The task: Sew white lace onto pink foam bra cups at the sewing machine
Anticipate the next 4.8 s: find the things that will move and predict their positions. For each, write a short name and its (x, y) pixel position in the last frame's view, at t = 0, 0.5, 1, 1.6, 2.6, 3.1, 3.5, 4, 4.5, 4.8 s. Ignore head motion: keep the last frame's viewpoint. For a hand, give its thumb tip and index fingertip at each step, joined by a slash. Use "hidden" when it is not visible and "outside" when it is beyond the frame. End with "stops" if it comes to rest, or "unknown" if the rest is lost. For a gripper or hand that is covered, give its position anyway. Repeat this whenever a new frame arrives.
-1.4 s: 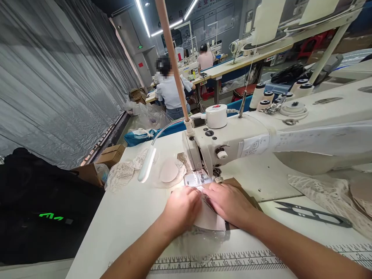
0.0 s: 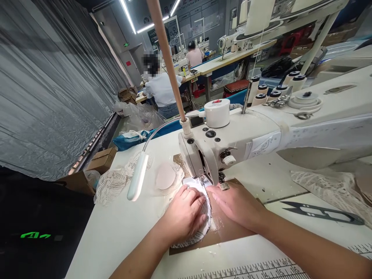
pink foam bra cup with white lace: (196, 215) (198, 216) (195, 211) (194, 208) (194, 208) (201, 232) (201, 235) (201, 239) (196, 247) (197, 249)
black thread snips: (321, 213) (321, 213) (321, 213) (321, 213) (321, 213) (321, 213) (294, 207) (266, 202) (198, 214) (199, 214)
left hand: (207, 216)/(210, 201) (204, 212)/(209, 199) (202, 204)/(207, 193) (201, 201)/(207, 190) (198, 199)/(199, 186) (185, 212)/(184, 198) (187, 214)/(186, 214) (186, 215)/(186, 218) (186, 215)/(191, 216) (187, 216)/(193, 218)
right hand: (219, 193)/(210, 195) (219, 198)/(210, 200) (219, 192)/(212, 196) (218, 193)/(208, 195) (214, 198)/(209, 201) (245, 202)/(237, 200) unknown

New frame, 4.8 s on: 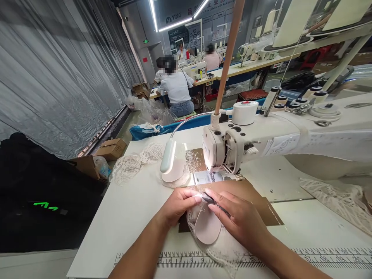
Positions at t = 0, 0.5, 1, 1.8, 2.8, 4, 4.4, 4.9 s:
black thread snips: (210, 200) (210, 199) (210, 200) (213, 200) (214, 201) (212, 202) (214, 199) (220, 206)
left hand: (202, 198)/(206, 202) (202, 198)/(205, 204) (203, 199)/(203, 205) (204, 199)/(204, 204) (204, 199)/(207, 203) (205, 201)/(206, 206) (205, 199)/(201, 205) (208, 204)/(206, 210)
right hand: (215, 203)/(208, 190) (215, 203)/(208, 190) (216, 203)/(208, 190) (218, 203)/(210, 190) (219, 205)/(210, 191) (217, 206)/(209, 193) (216, 205)/(211, 191) (212, 205)/(212, 206)

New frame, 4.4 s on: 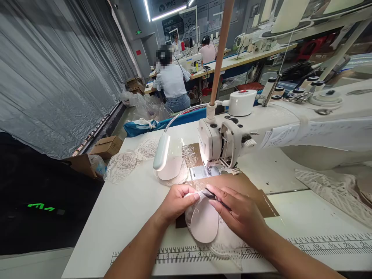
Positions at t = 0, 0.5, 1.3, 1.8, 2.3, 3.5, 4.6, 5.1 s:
pink foam bra cup with white lace: (205, 223) (208, 227) (210, 231) (209, 228) (211, 231) (208, 202) (201, 193) (200, 193)
black thread snips: (210, 195) (217, 201) (217, 194) (220, 195) (216, 197) (266, 177) stops
left hand: (201, 195)/(198, 201) (205, 199)/(202, 205) (206, 202)/(201, 209) (205, 200)/(205, 206) (209, 204)/(205, 210) (195, 174)/(195, 167) (200, 186)/(208, 176) (210, 192)/(216, 182)
right hand: (213, 200)/(207, 186) (209, 200)/(209, 201) (214, 194)/(215, 199) (211, 194)/(208, 194) (217, 198)/(219, 202) (222, 189)/(226, 199) (222, 185)/(217, 185) (226, 186)/(214, 185)

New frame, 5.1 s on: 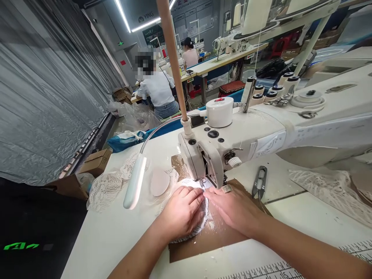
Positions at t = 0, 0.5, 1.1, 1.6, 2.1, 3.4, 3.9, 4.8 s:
pink foam bra cup with white lace: (193, 214) (192, 211) (192, 208) (191, 203) (189, 197) (192, 201) (189, 194) (188, 197)
left hand: (204, 211)/(208, 197) (201, 209)/(207, 194) (197, 203)/(206, 193) (196, 197)/(202, 186) (199, 208)/(207, 198) (194, 199)/(193, 205) (195, 204)/(192, 206) (193, 208)/(200, 199)
right hand: (220, 201)/(208, 200) (221, 201)/(205, 195) (220, 201)/(207, 199) (220, 199)/(205, 196) (222, 206)/(207, 202) (221, 207)/(212, 210) unknown

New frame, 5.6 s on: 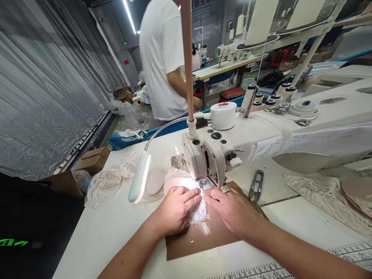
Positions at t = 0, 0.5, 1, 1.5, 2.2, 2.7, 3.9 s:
pink foam bra cup with white lace: (187, 195) (187, 194) (185, 192) (186, 192) (185, 191) (185, 191) (190, 204)
left hand: (191, 210)/(204, 197) (191, 208)/(203, 194) (192, 213)/(204, 206) (196, 215)/(206, 208) (196, 213)/(206, 206) (193, 206)/(204, 193) (193, 206)/(195, 199)
right hand: (219, 205)/(206, 200) (221, 204)/(206, 197) (227, 215)/(210, 213) (226, 216)/(215, 218) (225, 217)/(211, 217) (224, 215)/(212, 215) (216, 202)/(207, 203)

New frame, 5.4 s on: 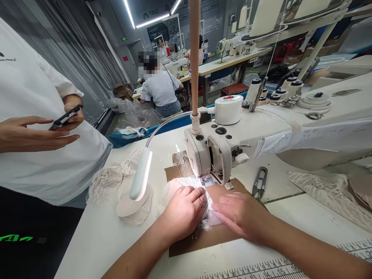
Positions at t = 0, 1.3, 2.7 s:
pink foam bra cup with white lace: (191, 200) (184, 190) (188, 223)
black thread snips: (260, 184) (260, 184) (255, 190)
left hand: (205, 206)/(209, 201) (191, 190)/(200, 182) (184, 207)/(179, 184)
right hand: (217, 210)/(223, 217) (213, 198)/(205, 195) (264, 192)/(252, 194)

